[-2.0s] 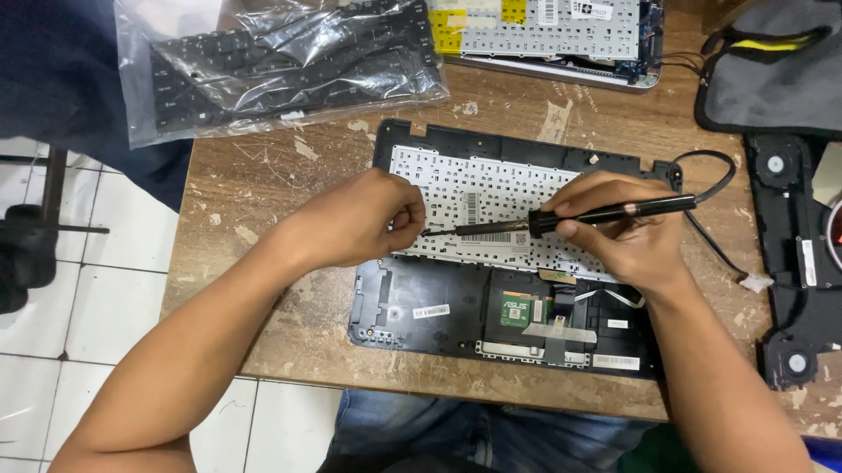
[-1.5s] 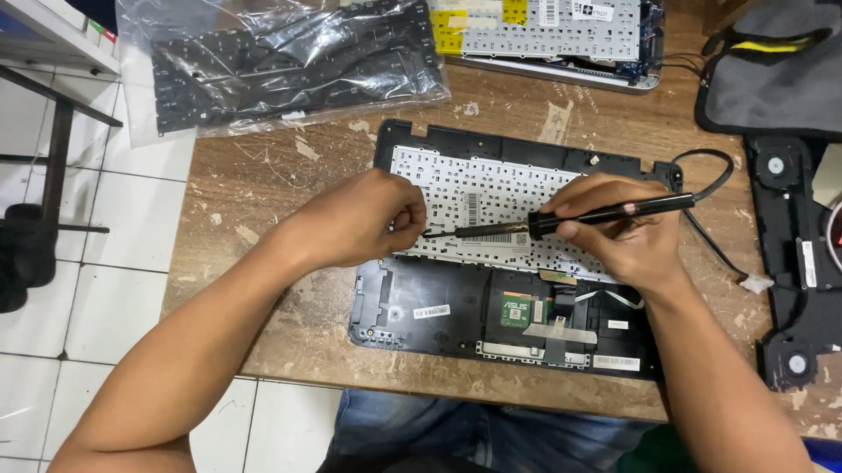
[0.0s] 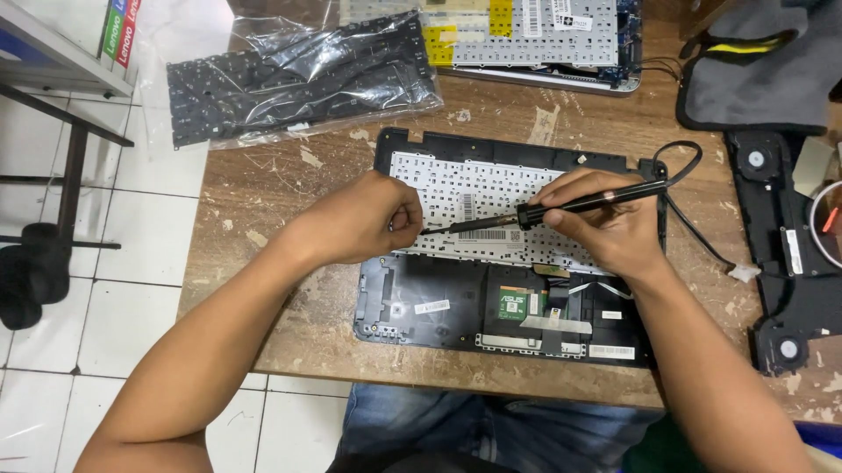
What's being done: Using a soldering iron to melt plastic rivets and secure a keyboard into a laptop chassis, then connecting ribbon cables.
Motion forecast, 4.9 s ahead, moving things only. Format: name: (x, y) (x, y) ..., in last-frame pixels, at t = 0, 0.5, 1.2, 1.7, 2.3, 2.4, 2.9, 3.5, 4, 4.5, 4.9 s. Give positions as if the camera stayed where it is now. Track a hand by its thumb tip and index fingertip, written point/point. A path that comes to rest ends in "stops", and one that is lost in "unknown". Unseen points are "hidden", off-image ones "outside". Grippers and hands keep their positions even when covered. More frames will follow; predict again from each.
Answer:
right hand: (541, 213)/(545, 200) (539, 217)/(544, 206) (544, 214)/(548, 204) (542, 216)/(546, 206) (540, 213)/(544, 201) (541, 214)/(545, 202) (541, 208)/(544, 198) (543, 212)/(548, 202) (539, 210)/(544, 200) (538, 207)/(540, 197) (517, 196)/(525, 196)

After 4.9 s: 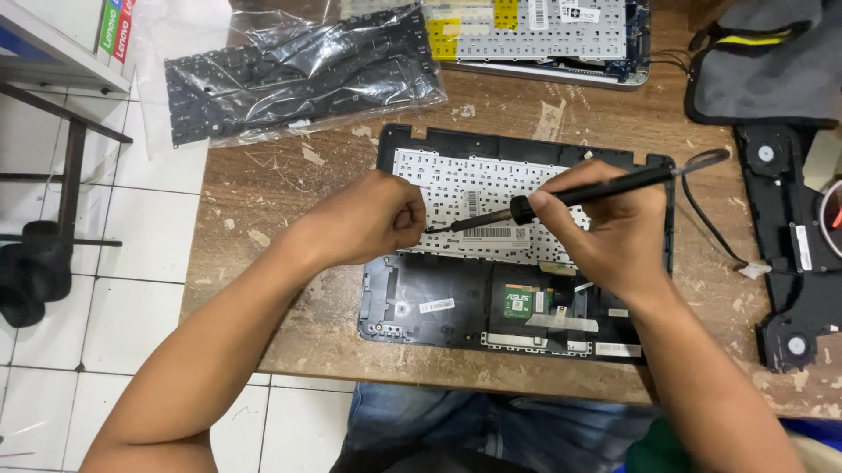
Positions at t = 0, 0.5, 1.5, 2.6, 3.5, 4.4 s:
black soldering iron: (534, 206) (510, 203) (535, 210) stops
right hand: (526, 193)/(535, 194) (503, 177)/(515, 197) (540, 189)/(545, 193) (537, 190)/(542, 197) (536, 187)/(542, 197) (546, 188)/(550, 196)

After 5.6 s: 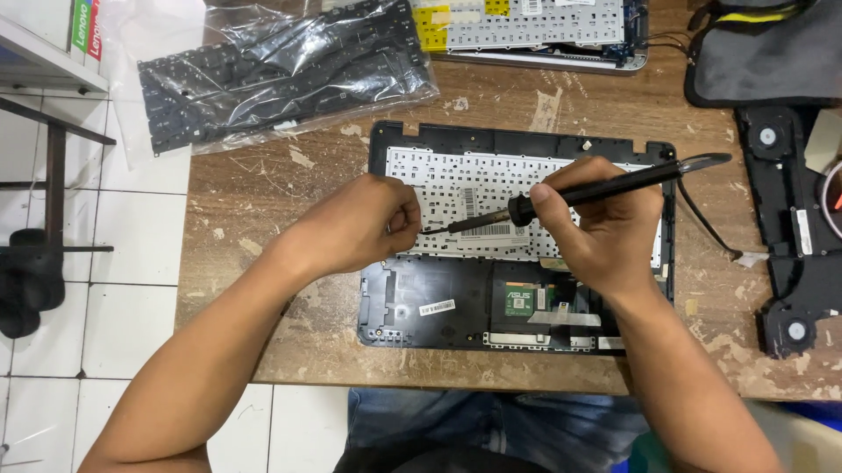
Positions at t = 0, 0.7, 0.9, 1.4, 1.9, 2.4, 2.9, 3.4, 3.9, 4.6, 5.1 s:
black soldering iron: (534, 208) (540, 207) (536, 210) (531, 209) (535, 207) (537, 208) (542, 180) (537, 176) stops
left hand: (408, 236)/(404, 237) (408, 239)/(404, 239) (409, 237)/(405, 239) (406, 234)/(405, 239) (407, 236)/(405, 239) (405, 237)/(403, 241) (371, 224)/(371, 233) (346, 220)/(359, 208) (396, 287)/(361, 244) (438, 293)/(424, 241) (444, 298)/(424, 243)
right hand: (538, 186)/(545, 196) (551, 184)/(554, 195) (543, 186)/(546, 194) (538, 187)/(543, 195) (542, 186)/(546, 194) (547, 186)/(549, 195) (557, 155)/(553, 171) (543, 149)/(537, 169) (547, 147)/(539, 167) (544, 137)/(538, 164) (540, 140)/(535, 165)

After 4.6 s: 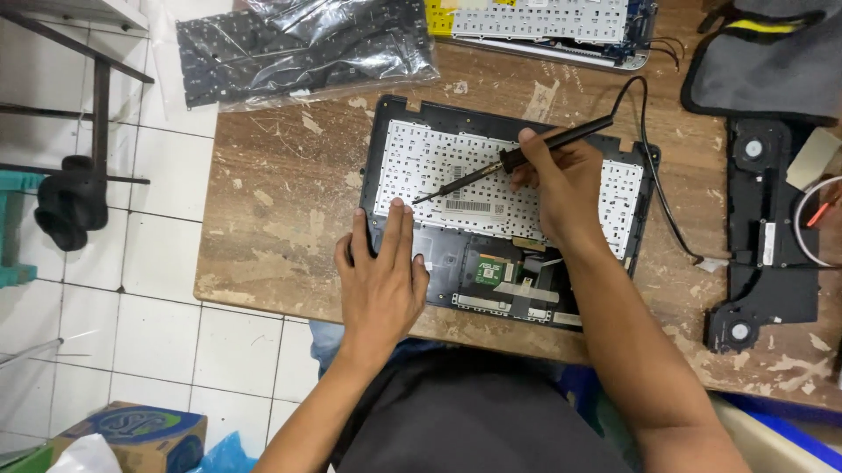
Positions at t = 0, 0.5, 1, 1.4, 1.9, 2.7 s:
left hand: (415, 257)/(407, 211) (419, 261)/(407, 213) (430, 270)/(406, 215) stops

